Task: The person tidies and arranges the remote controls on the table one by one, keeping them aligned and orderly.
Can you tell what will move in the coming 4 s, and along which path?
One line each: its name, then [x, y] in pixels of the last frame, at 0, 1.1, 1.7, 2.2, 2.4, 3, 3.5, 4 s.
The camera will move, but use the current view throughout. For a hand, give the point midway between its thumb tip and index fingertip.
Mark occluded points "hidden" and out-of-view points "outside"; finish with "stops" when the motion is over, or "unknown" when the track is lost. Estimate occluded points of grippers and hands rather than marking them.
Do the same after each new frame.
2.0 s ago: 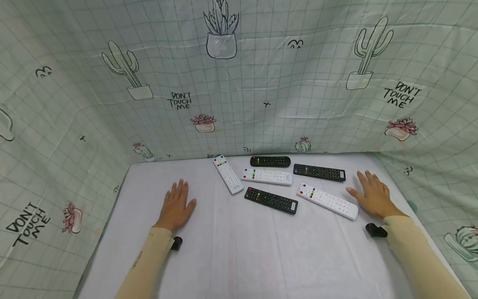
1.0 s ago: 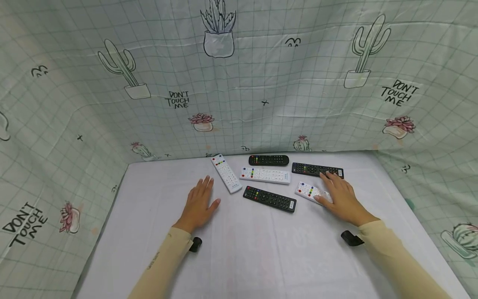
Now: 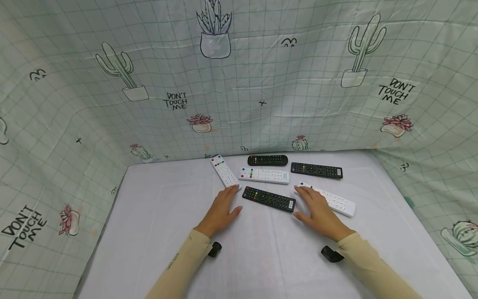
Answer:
long black remote control: [269, 199] [269, 199] [269, 199] [269, 201] [269, 203] [270, 208] [263, 214] [253, 222]
left hand: [242, 195] [250, 194] [252, 193] [252, 197] [252, 198] [250, 203] [244, 208] [233, 215]
right hand: [295, 199] [288, 202] [287, 201] [291, 204] [291, 205] [290, 209] [284, 215] [274, 225]

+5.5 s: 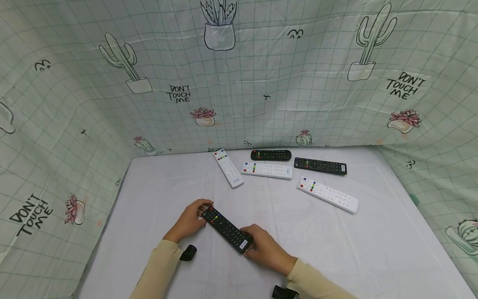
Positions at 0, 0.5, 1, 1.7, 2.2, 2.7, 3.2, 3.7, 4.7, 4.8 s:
long black remote control: [226, 229] [220, 230] [216, 232] [211, 234] [203, 235] [198, 234] stops
left hand: [211, 211] [208, 209] [209, 209] [207, 210] [203, 209] [201, 209] [200, 209] [200, 206] [244, 199] [248, 199]
right hand: [245, 241] [238, 243] [233, 246] [224, 248] [213, 249] [206, 248] [203, 247] [213, 244] [268, 217] [272, 216]

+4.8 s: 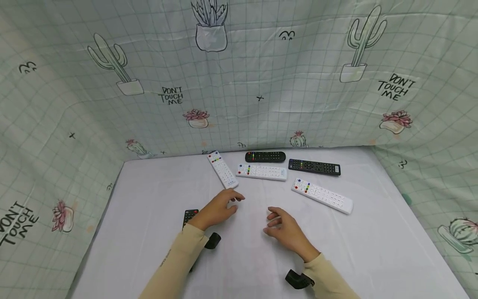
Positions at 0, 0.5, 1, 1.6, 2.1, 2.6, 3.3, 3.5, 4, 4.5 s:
long white remote control: [323, 195] [323, 195] [323, 195] [323, 195] [323, 195] [323, 195] [322, 197] [322, 197] [322, 199] [320, 205]
left hand: [242, 202] [256, 203] [265, 202] [274, 198] [280, 196] [287, 192] [295, 188] [297, 188] [298, 189] [294, 195]
right hand: [267, 218] [288, 213] [310, 207] [330, 204] [344, 205] [354, 208] [351, 205] [349, 204] [349, 207] [347, 211]

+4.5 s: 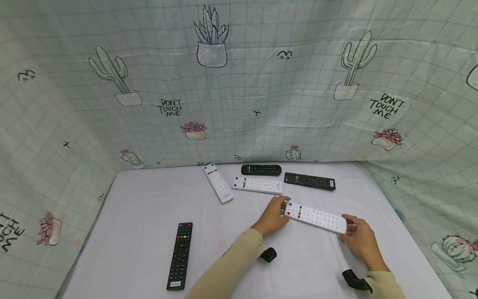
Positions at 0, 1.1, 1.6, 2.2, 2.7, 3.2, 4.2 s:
long white remote control: [315, 218] [290, 224] [272, 230] [256, 233] [246, 236] [239, 242] [226, 251]
left hand: [290, 207] [265, 216] [247, 222] [232, 225] [223, 226] [219, 224] [215, 222]
right hand: [342, 225] [316, 230] [298, 235] [284, 241] [273, 246] [263, 256] [243, 267]

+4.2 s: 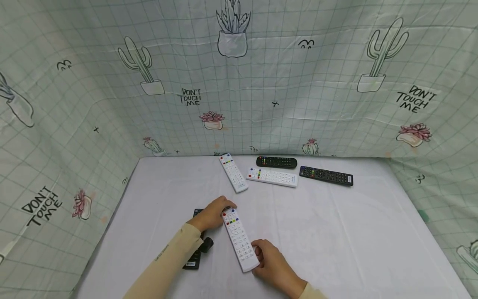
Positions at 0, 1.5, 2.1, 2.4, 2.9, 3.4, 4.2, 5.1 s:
long white remote control: [240, 239] [218, 241] stops
left hand: [230, 211] [223, 212] [224, 204] [226, 190] [220, 169] [219, 163] [224, 162] [223, 166]
right hand: [256, 256] [227, 257] [237, 247] [245, 229] [251, 210] [251, 197] [244, 189] [249, 192]

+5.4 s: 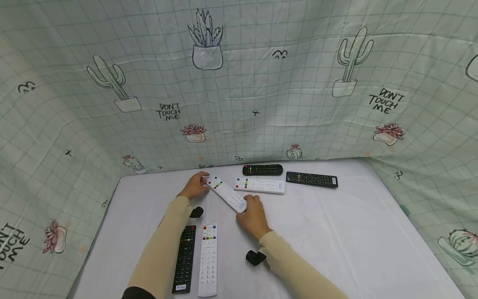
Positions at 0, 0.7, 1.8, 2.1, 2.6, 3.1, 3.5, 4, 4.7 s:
white remote control with blue logo: [227, 194] [233, 198] [243, 213] [245, 220] [247, 231] [245, 243] [240, 250] [234, 254] [232, 255]
left hand: [211, 181] [220, 187] [228, 197] [230, 201] [235, 207] [240, 213] [239, 220] [235, 223] [233, 224]
right hand: [244, 206] [252, 209] [261, 230] [263, 237] [262, 251] [256, 262] [251, 269] [245, 271] [242, 272]

